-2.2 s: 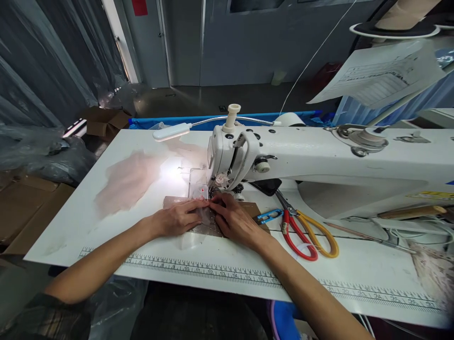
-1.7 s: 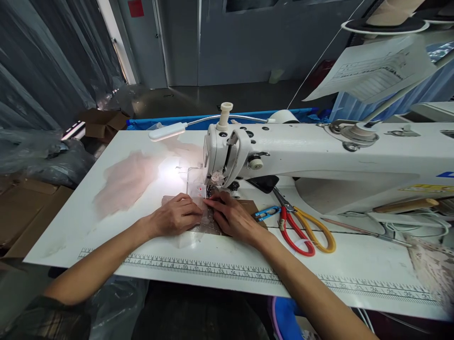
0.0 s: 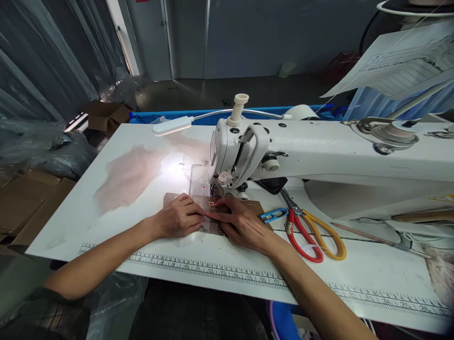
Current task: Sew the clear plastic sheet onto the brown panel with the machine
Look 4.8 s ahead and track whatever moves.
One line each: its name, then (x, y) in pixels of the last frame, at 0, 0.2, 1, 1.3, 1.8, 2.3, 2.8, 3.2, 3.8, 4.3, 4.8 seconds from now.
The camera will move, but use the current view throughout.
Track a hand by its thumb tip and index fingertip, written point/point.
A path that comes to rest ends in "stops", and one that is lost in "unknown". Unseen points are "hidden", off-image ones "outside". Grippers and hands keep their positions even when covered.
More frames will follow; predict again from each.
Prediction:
sheer translucent pinkish sheet: (204, 212) (203, 213) (202, 211) (203, 212) (202, 209) (203, 210) (203, 211) (203, 208) (205, 205) (205, 202) (205, 198)
left hand: (203, 221)/(202, 222) (201, 215)/(198, 213) (204, 207)/(207, 197) (204, 210)/(206, 197) (206, 204)/(210, 190) (206, 205)/(209, 192) (206, 205)/(210, 193) (206, 206)/(209, 193) (208, 204)/(209, 201) (206, 210)/(210, 200) (212, 203)/(209, 191)
right hand: (222, 219)/(205, 216) (222, 219)/(206, 215) (222, 219)/(206, 214) (221, 219)/(206, 214) (222, 216)/(207, 206) (222, 216)/(208, 207) (222, 216)/(208, 207) (222, 216)/(208, 207) (221, 216)/(208, 207) (220, 215)/(209, 204) (225, 209)/(216, 196)

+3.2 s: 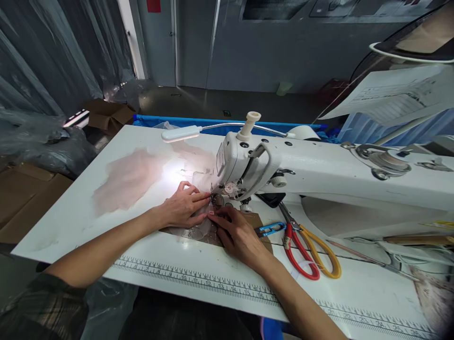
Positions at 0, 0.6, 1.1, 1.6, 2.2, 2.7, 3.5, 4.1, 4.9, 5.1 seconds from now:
sheer translucent pinkish sheet: (203, 216) (204, 213) (204, 211) (205, 206) (205, 203) (206, 202) (205, 204) (206, 201) (206, 198) (206, 197)
left hand: (206, 214)/(209, 202) (209, 213)/(208, 209) (206, 219)/(210, 209) (212, 212)/(209, 199) (204, 218)/(208, 218) (210, 215)/(209, 216) (208, 228)/(208, 224) (208, 224)/(210, 218) (209, 213)/(210, 212) (208, 213)/(208, 213)
right hand: (221, 226)/(208, 216) (220, 225)/(208, 216) (219, 225)/(209, 213) (224, 219)/(216, 205) (228, 213)/(220, 211) (226, 216)/(211, 206) (224, 224)/(209, 219) (222, 225)/(210, 217) (227, 218)/(213, 208) (224, 217)/(211, 207)

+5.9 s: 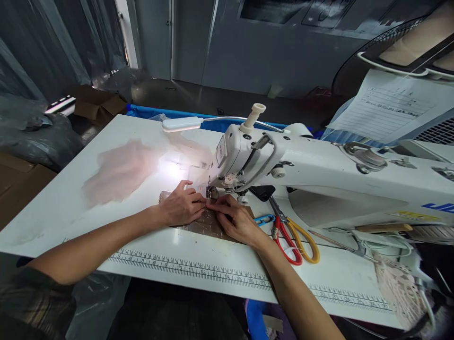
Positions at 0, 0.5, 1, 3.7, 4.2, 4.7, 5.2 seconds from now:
sheer translucent pinkish sheet: hidden hidden hidden (124, 165) (121, 170) (198, 233) (207, 236)
left hand: (205, 207)/(204, 208) (204, 209)/(206, 205) (204, 208)/(206, 198) (141, 184)/(143, 173) (117, 151)/(122, 156) (218, 283)/(207, 256) (203, 212)/(201, 213)

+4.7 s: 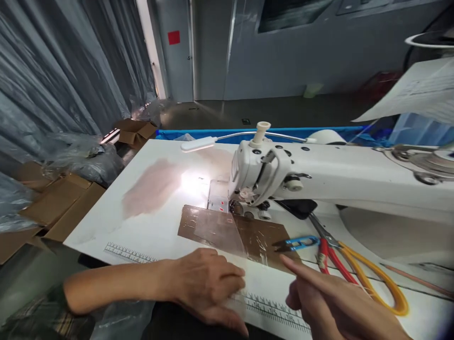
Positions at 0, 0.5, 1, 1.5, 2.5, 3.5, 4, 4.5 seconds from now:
sheer translucent pinkish sheet: (220, 250) (229, 254) (213, 274) (217, 241) (209, 234) (215, 225) (224, 230) (221, 229)
left hand: (243, 311)/(231, 278) (223, 227)/(222, 230) (203, 225)/(205, 224) (208, 206)/(214, 209) (213, 216)/(213, 214) (213, 245)/(210, 247) (220, 237)/(221, 239) (221, 242)/(219, 237)

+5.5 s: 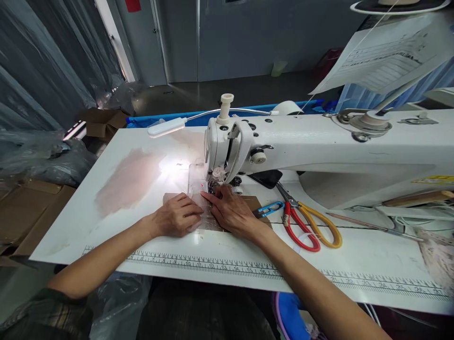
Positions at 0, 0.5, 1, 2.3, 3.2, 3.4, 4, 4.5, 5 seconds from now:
left hand: (201, 218)/(198, 220) (202, 216)/(203, 215) (204, 214)/(204, 212) (201, 218)/(202, 219) (202, 229)/(201, 206) (203, 217)/(202, 200) (201, 217)/(201, 198) (207, 211)/(203, 194) (205, 206)/(207, 188)
right hand: (215, 204)/(202, 193) (220, 208)/(205, 201) (217, 230)/(198, 226) (220, 211)/(205, 201) (221, 218)/(204, 212) (220, 218)/(205, 212) (219, 217)/(205, 212) (220, 216)/(205, 211) (221, 213)/(208, 204)

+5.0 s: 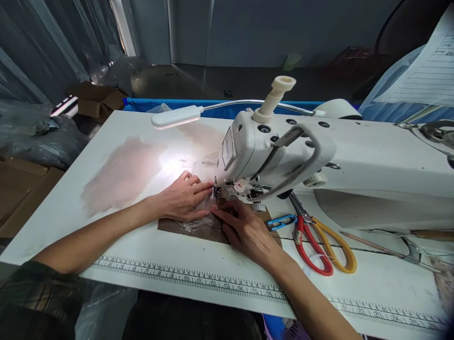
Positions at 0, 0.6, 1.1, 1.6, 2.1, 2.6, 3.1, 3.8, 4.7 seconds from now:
sheer translucent pinkish sheet: (204, 211) (204, 211) (204, 211) (205, 211) (205, 211) (206, 214) (206, 213) (207, 205) (207, 196)
left hand: (209, 212)/(212, 191) (213, 212)/(211, 193) (211, 213)/(211, 193) (211, 214)/(212, 193) (211, 215)/(212, 192) (203, 234)/(203, 233) (202, 227)/(202, 228) (196, 236)/(201, 232) (201, 235)/(205, 220)

